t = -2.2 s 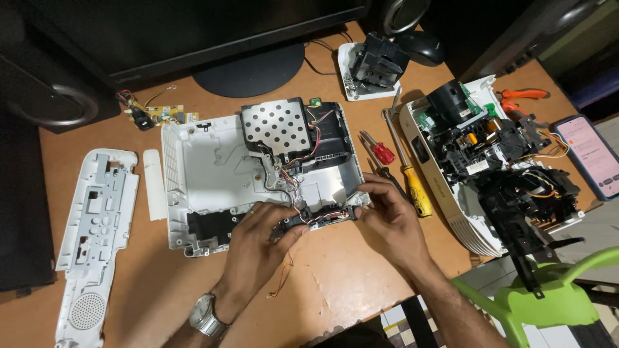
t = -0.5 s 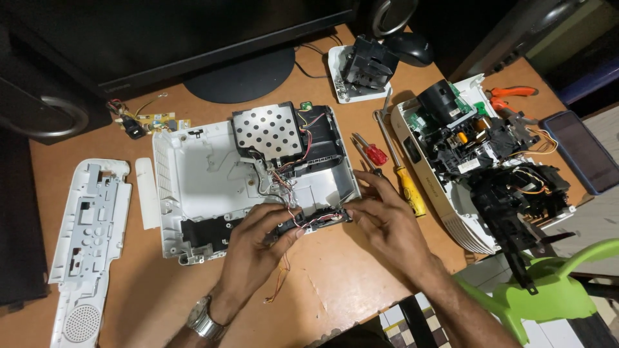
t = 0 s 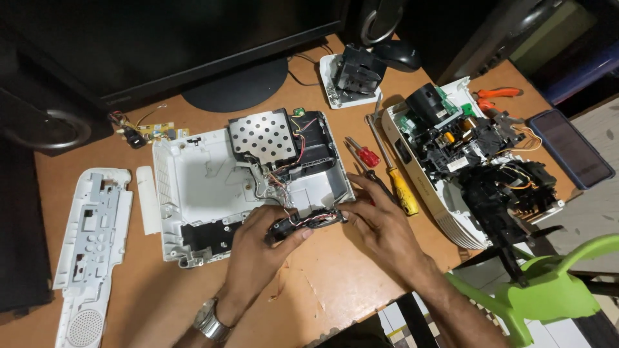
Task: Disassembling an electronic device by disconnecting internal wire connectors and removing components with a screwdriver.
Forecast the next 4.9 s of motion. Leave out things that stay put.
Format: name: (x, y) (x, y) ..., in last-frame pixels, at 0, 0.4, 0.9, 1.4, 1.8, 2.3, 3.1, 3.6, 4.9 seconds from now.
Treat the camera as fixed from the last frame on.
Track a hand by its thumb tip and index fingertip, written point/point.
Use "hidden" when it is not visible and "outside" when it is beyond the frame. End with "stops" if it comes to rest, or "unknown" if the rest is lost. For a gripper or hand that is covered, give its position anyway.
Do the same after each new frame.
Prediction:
left hand: (307, 232)/(294, 216) (317, 222)/(291, 214) (319, 219)/(292, 215) (320, 219)/(291, 215) (315, 217)/(283, 210) (282, 228)/(265, 218) (246, 232)/(239, 238) (244, 228)/(236, 236) (283, 268)/(289, 260)
right hand: (349, 216)/(339, 205) (344, 214)/(335, 208) (354, 216)/(335, 208) (376, 205)/(369, 192) (368, 205)/(361, 193) (375, 189)/(375, 190) (352, 102)/(340, 95) (352, 103)/(338, 101) (294, 270)/(293, 264)

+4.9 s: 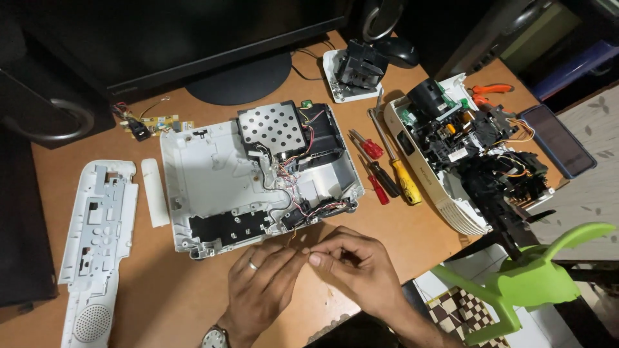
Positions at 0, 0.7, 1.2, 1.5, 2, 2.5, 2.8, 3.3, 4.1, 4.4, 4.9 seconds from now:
yellow-handled screwdriver: (399, 166) (399, 166) (389, 158) (397, 155) (432, 190) (358, 218) (345, 219) (351, 211) (422, 182) (445, 153) (416, 160)
small metal screw: (308, 252) (293, 244) (288, 243) (286, 241) (282, 238) (278, 236) (279, 236) (282, 238) (312, 218) (353, 199) (355, 200)
left hand: (300, 258)/(305, 251) (277, 252)/(290, 245) (275, 251)/(286, 247) (266, 243)/(271, 238) (260, 241)/(269, 235) (263, 241)/(271, 235) (266, 242)/(272, 236) (274, 242)/(283, 240) (284, 243)/(286, 219) (322, 234)/(320, 218) (337, 210)/(350, 206)
right hand: (310, 260)/(309, 254) (392, 158)/(392, 164) (370, 138)/(389, 155) (410, 145)/(398, 128) (403, 172)/(398, 175) (353, 216)/(340, 217) (343, 216)/(331, 220) (330, 227)/(323, 222) (381, 198)/(377, 194) (401, 174)/(400, 173) (380, 181)/(385, 187)

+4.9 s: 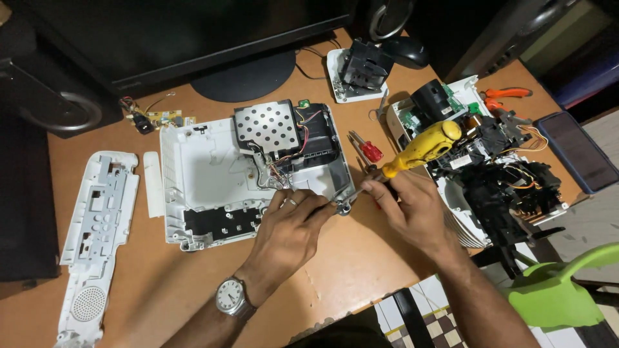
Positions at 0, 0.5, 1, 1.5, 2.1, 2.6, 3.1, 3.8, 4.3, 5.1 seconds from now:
yellow-handled screwdriver: (397, 166) (387, 170) (352, 173) (352, 168) (347, 155) (343, 163) (350, 169) (351, 165) (346, 174) (349, 178)
left hand: (320, 212)/(336, 209) (321, 210)/(333, 212) (322, 210)/(333, 212) (330, 207)/(327, 204) (326, 196)/(336, 203) (331, 193)/(333, 203) (332, 213)/(335, 206) (330, 215)/(332, 210) (328, 215)/(317, 224) (329, 218)/(328, 214)
right hand: (369, 185)/(375, 191) (359, 189)/(371, 195) (340, 195)/(351, 197) (331, 189)/(344, 191) (370, 204)/(374, 121) (356, 164)/(352, 127) (366, 174)/(363, 133) (344, 176)/(365, 156) (340, 200)/(337, 144) (326, 166)/(387, 152)

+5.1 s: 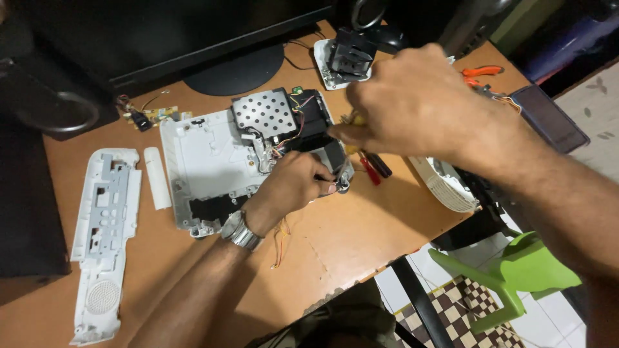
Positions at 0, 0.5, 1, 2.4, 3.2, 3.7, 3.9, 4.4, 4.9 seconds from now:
yellow-handled screwdriver: (352, 143) (345, 143) (356, 127) (389, 73) (400, 133) (392, 137) (391, 138) (418, 135) (428, 142)
small metal screw: hidden hidden hidden hidden (293, 143) (282, 148) (280, 149) (287, 154) (283, 163)
left hand: (334, 190)/(332, 187) (334, 192)/(326, 185) (336, 191)/(338, 182) (278, 183)/(281, 182) (291, 149)/(301, 134) (285, 151)/(291, 142) (281, 151)/(288, 142) (289, 159)/(291, 148) (278, 176)/(268, 137)
right hand: (330, 133)/(385, 117) (353, 154)/(342, 124) (351, 142)/(343, 112) (389, 67)/(409, 58) (429, 119)/(468, 108) (423, 123)/(461, 113) (421, 124)/(458, 118) (450, 119)/(485, 106) (464, 125)/(490, 111)

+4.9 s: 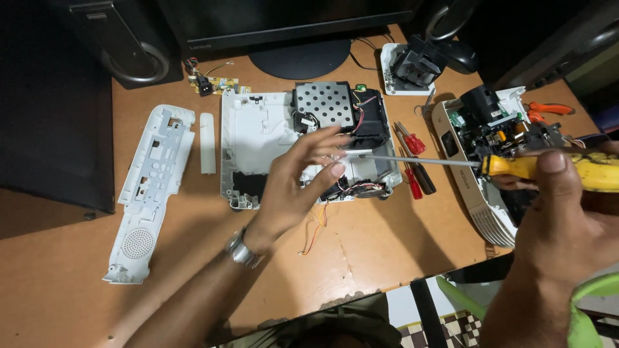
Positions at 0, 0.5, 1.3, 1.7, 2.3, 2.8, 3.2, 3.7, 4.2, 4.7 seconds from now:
yellow-handled screwdriver: (503, 166) (460, 189) (415, 188) (403, 184) (383, 166) (383, 166) (376, 166) (347, 175) (373, 169) (366, 176)
black fan assembly with wires: (355, 189) (358, 188) (354, 187) (352, 187) (353, 189) (351, 189) (352, 189) (339, 189) (355, 190) (351, 191)
small metal screw: (341, 156) (344, 197) (337, 195) (335, 196) hidden hidden hidden hidden hidden hidden
left hand: (341, 167)/(338, 127) (333, 193)/(331, 181) (331, 196)/(332, 181) (335, 198)/(331, 183) (333, 200)/(330, 188) (331, 198)/(333, 176) (331, 197)/(332, 185) (328, 197)/(339, 161) (322, 198)/(336, 182) (318, 200)/(339, 177)
right hand: (550, 157)/(585, 148) (481, 168)/(535, 162) (421, 178)/(460, 168) (407, 186)/(435, 157) (382, 185)/(402, 149) (374, 169)/(425, 139) (389, 175)/(388, 135) (355, 183)/(359, 170) (365, 173)/(410, 152) (387, 195)/(363, 154)

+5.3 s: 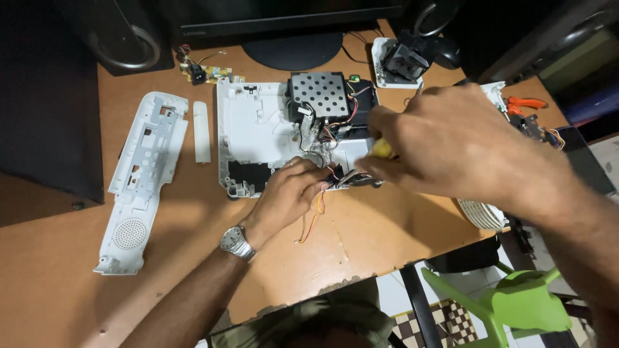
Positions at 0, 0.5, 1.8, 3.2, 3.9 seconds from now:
yellow-handled screwdriver: (377, 152) (373, 147) (377, 146) (428, 166) (422, 170)
left hand: (325, 186)/(332, 167) (316, 195)/(325, 180) (314, 181)/(327, 172) (318, 187)/(315, 158) (312, 189)/(324, 166)
right hand: (364, 166)/(400, 139) (360, 159)/(379, 123) (366, 162)/(385, 122) (430, 199)/(428, 179) (420, 197)/(437, 174)

